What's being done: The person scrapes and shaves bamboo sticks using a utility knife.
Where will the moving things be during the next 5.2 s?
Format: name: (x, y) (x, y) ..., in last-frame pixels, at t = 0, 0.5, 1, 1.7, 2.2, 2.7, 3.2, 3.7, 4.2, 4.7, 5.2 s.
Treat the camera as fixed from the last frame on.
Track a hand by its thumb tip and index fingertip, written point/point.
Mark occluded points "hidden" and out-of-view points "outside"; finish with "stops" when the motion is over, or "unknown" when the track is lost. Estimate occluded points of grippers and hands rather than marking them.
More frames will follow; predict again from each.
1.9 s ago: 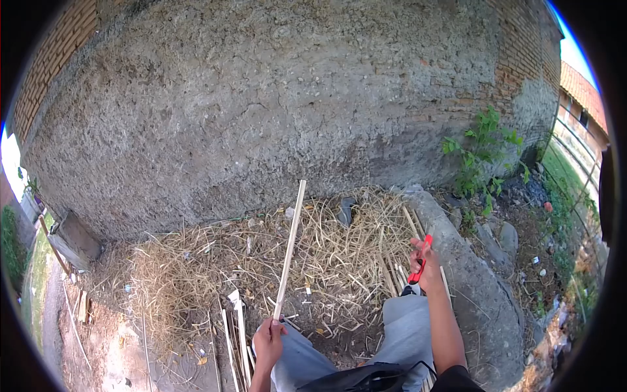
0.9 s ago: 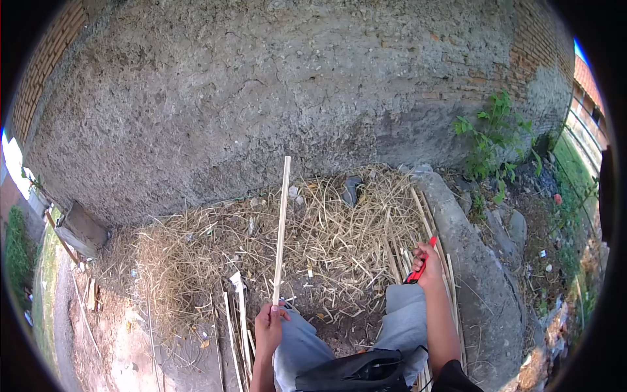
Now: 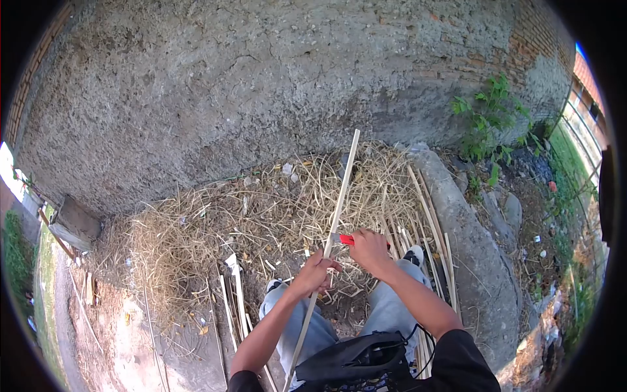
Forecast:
long bamboo strip: (329, 245) (327, 246) (329, 247) (332, 249) (330, 253) (324, 258) (318, 273) (313, 282) (318, 239) (321, 241) (331, 252)
red utility knife: (353, 241) (347, 241) (349, 237) (350, 234) (352, 237) (348, 231) (345, 230) (389, 206) (360, 217) (341, 238) (353, 229)
left hand: (329, 260)/(333, 261) (325, 250)/(331, 259) (328, 249)/(332, 260) (328, 253)/(331, 265) (328, 257)/(330, 270) (322, 266)/(324, 279) (314, 286)/(317, 300) (300, 313)/(304, 325) (316, 247)/(320, 259) (320, 245)/(325, 257) (329, 258)/(332, 273)
right hand: (354, 242)/(357, 238) (350, 241)/(350, 239) (351, 237)/(352, 238) (353, 236)/(353, 234) (354, 238)/(357, 241) (351, 231)/(352, 234) (347, 229)/(349, 234) (388, 212)/(390, 209) (360, 220)/(360, 219) (343, 240)/(343, 241) (355, 229)/(356, 232)

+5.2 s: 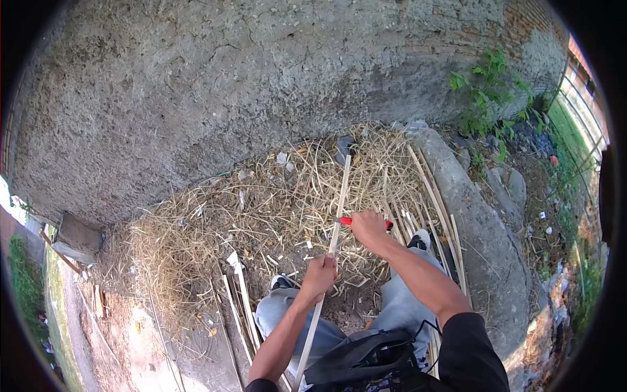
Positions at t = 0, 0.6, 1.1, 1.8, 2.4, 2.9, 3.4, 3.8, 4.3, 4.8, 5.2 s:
long bamboo strip: (332, 250) (336, 251) (338, 268) (316, 226) (331, 233) (332, 240) (329, 240) (332, 240) (331, 249) (327, 261) (327, 272)
red utility knife: (355, 221) (367, 202) (392, 192) (352, 215) (356, 214) (354, 217) (347, 218) stops
left hand: (330, 257)/(334, 272) (333, 258)/(337, 272) (329, 288)/(331, 301) (315, 232)/(323, 238) (328, 240)/(334, 253) (332, 246)/(336, 259) (329, 246)/(333, 255) (332, 247)/(335, 253) (330, 253)/(333, 264) (327, 268)/(330, 276) (327, 282)/(330, 292)
right hand: (356, 221)/(358, 224) (369, 201)/(371, 203) (392, 194)/(392, 194) (337, 216)/(353, 208) (360, 211)/(360, 211) (357, 218)/(358, 221) (350, 219)/(351, 221) stops

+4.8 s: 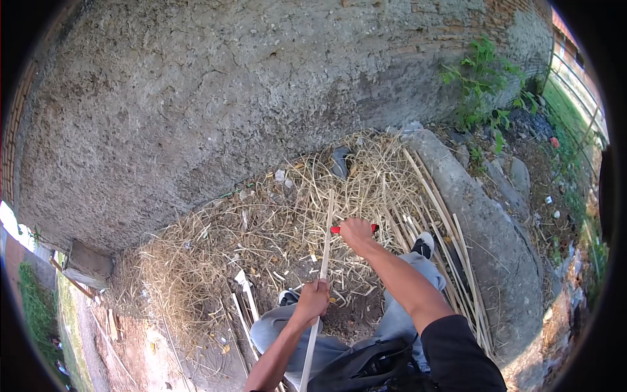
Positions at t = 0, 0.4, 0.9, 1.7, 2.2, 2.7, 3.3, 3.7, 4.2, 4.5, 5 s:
long bamboo strip: (323, 274) (323, 286) (325, 297) (301, 292) (313, 287) (313, 300) (291, 299) (301, 287) (309, 289) (312, 285) (326, 258)
red utility knife: (344, 229) (345, 231) (358, 219) (343, 229) (339, 235) (337, 238) (379, 201) (351, 234) (351, 236) (352, 235) (353, 231)
left hand: (324, 281)/(328, 289) (324, 295)/(328, 304) (321, 320)/(326, 332) (297, 313)/(302, 326) (311, 304)/(316, 319) (312, 321)/(315, 334) (285, 342)/(291, 355) (295, 329)/(300, 340) (304, 330)/(310, 340) (308, 325)/(315, 334) (324, 272)/(327, 285)
right hand: (347, 230)/(348, 232) (349, 232)/(350, 233) (360, 218)/(361, 220) (345, 231)/(346, 228) (342, 234)/(344, 236) (339, 238)/(340, 240) (379, 210)/(382, 205) (344, 206)/(343, 229) (351, 203)/(335, 233) (342, 214)/(333, 233) (328, 229)/(333, 234)

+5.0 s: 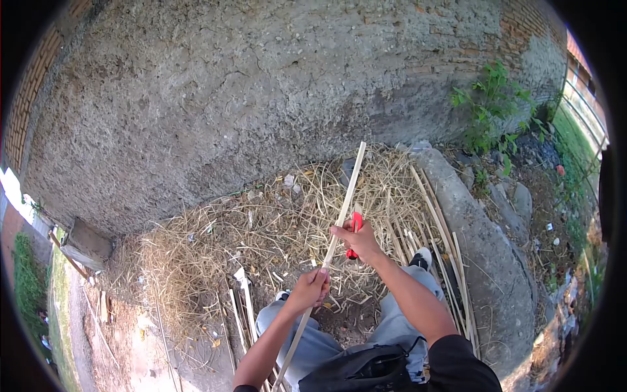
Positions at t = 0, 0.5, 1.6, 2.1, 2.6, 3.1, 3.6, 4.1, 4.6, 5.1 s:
long bamboo strip: (328, 257) (334, 231) (340, 254) (339, 256) (335, 259) (330, 262) (330, 266) (331, 273) (329, 268) (332, 263)
red utility knife: (356, 234) (355, 229) (365, 228) (365, 230) (362, 233) (352, 236) (353, 230) (374, 229) (355, 229) (359, 238)
left hand: (325, 270)/(327, 283) (332, 237)/(338, 241) (339, 259)/(346, 264) (337, 260)/(343, 266) (334, 263)/(340, 269) (331, 265)/(336, 272) (331, 270)/(335, 276) (330, 282)/(333, 287) (329, 273)/(331, 280) (331, 269)/(333, 276)
right hand: (333, 230)/(337, 236) (336, 221)/(339, 227) (361, 229)/(366, 230) (366, 234)/(369, 233) (364, 238)/(366, 240) (353, 236)/(355, 239) (354, 231)/(356, 232) (372, 229)/(373, 229) (358, 234)/(359, 233) (361, 240)/(362, 240)

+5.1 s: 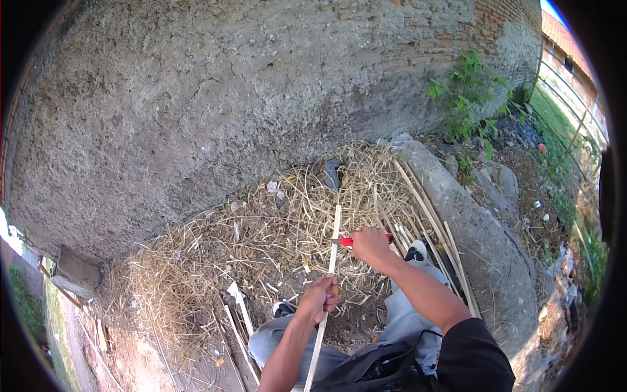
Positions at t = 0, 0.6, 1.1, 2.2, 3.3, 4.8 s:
red utility knife: (355, 241) (355, 234) (367, 219) (368, 228) (350, 244) (356, 229)
left hand: (331, 277)/(335, 284) (332, 287)/(333, 292) (332, 277)/(336, 285) (344, 283)/(343, 288) (333, 280)/(337, 289) (336, 281)/(336, 290)
right hand: (358, 243)/(358, 243) (357, 235)/(360, 238) (367, 225)/(369, 223) (368, 230)/(371, 232) (353, 244)/(355, 245) (359, 229)/(361, 232)

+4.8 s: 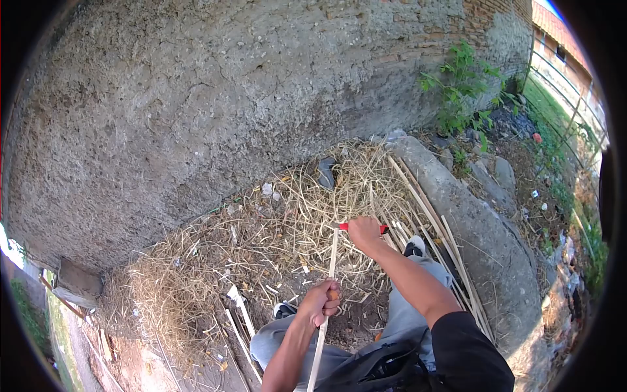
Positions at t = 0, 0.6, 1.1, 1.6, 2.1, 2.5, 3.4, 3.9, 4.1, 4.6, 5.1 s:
red utility knife: (352, 227) (350, 235) (350, 241) (370, 211) (345, 240) (345, 241) (351, 244) (387, 209) (368, 219) (354, 235) (368, 213)
left hand: (333, 280)/(333, 290) (326, 269)/(331, 280) (328, 276)/(331, 287) (325, 278)/(331, 289) (330, 271)/(332, 278) (327, 276)/(328, 282) (328, 274)/(331, 284) (325, 279)/(329, 291) (333, 276)/(337, 287) (335, 276)/(338, 286) (327, 275)/(332, 287)
right hand: (354, 227)/(357, 230) (353, 236)/(353, 236) (352, 241)/(353, 243) (370, 217)/(372, 214) (348, 240)/(348, 240) (349, 240)/(350, 241) (355, 245)/(356, 245) (389, 213)/(391, 212) (369, 223)/(370, 221) (356, 234)/(357, 236) (370, 217)/(370, 215)

